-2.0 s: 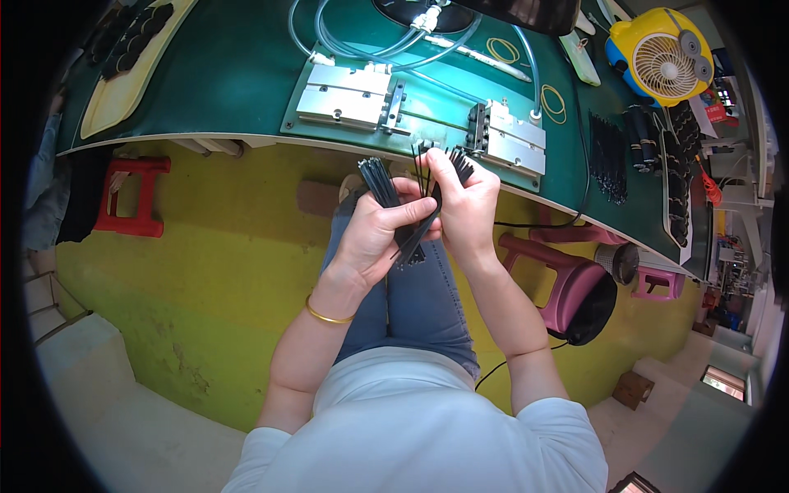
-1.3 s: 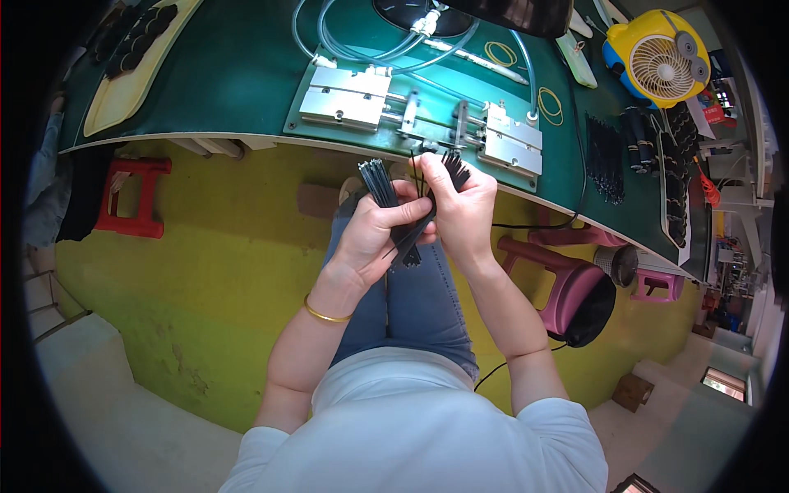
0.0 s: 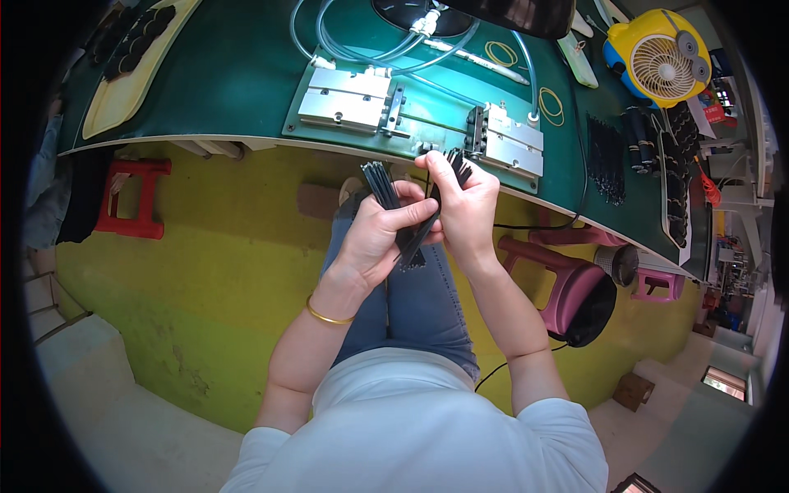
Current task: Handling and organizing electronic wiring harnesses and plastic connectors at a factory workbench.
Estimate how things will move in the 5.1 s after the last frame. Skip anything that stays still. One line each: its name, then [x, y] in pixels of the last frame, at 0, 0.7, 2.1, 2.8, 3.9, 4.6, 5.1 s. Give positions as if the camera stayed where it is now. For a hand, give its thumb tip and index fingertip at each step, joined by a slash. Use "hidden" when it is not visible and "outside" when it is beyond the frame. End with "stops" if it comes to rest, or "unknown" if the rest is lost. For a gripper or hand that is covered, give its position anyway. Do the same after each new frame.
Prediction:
bundle of black wires: [391, 207] [394, 232] [384, 240] [386, 224] [384, 210] [407, 340] [404, 335]
small bunch of black wires: [435, 206] [440, 220] [438, 234] [435, 216] [432, 204] [603, 155] hidden
left hand: [428, 203]/[422, 197] [432, 231]/[429, 220] [422, 236]/[428, 229] [423, 215]/[425, 214] [423, 206]/[421, 201] [416, 335]/[422, 335] [417, 337]/[418, 343]
right hand: [434, 155]/[421, 165] [426, 187]/[415, 198] [428, 194]/[409, 202] [433, 170]/[417, 180] [433, 159]/[420, 176] [602, 126]/[617, 136] [410, 332]/[394, 329]

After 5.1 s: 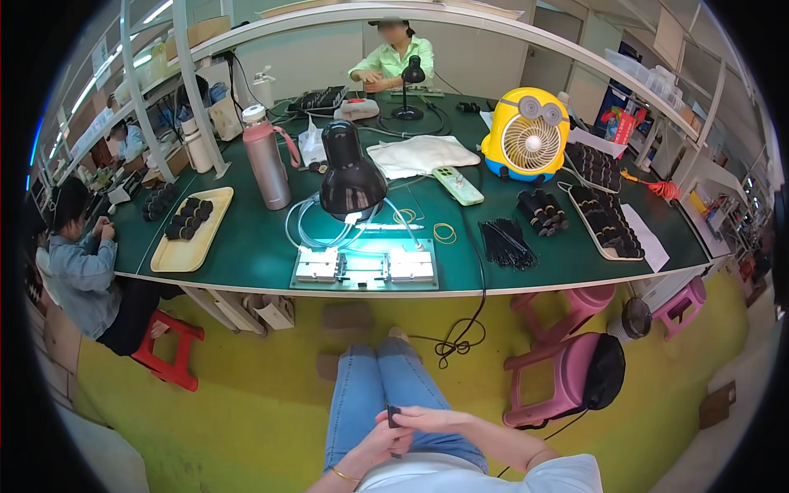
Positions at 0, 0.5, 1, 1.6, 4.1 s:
bundle of black wires: [394, 422] [392, 421] [397, 421] [396, 419] [365, 314]
right hand: [395, 413]/[386, 419] [455, 317]/[454, 313] [531, 219]/[529, 212] [393, 412]/[384, 414] [372, 288]/[366, 296]

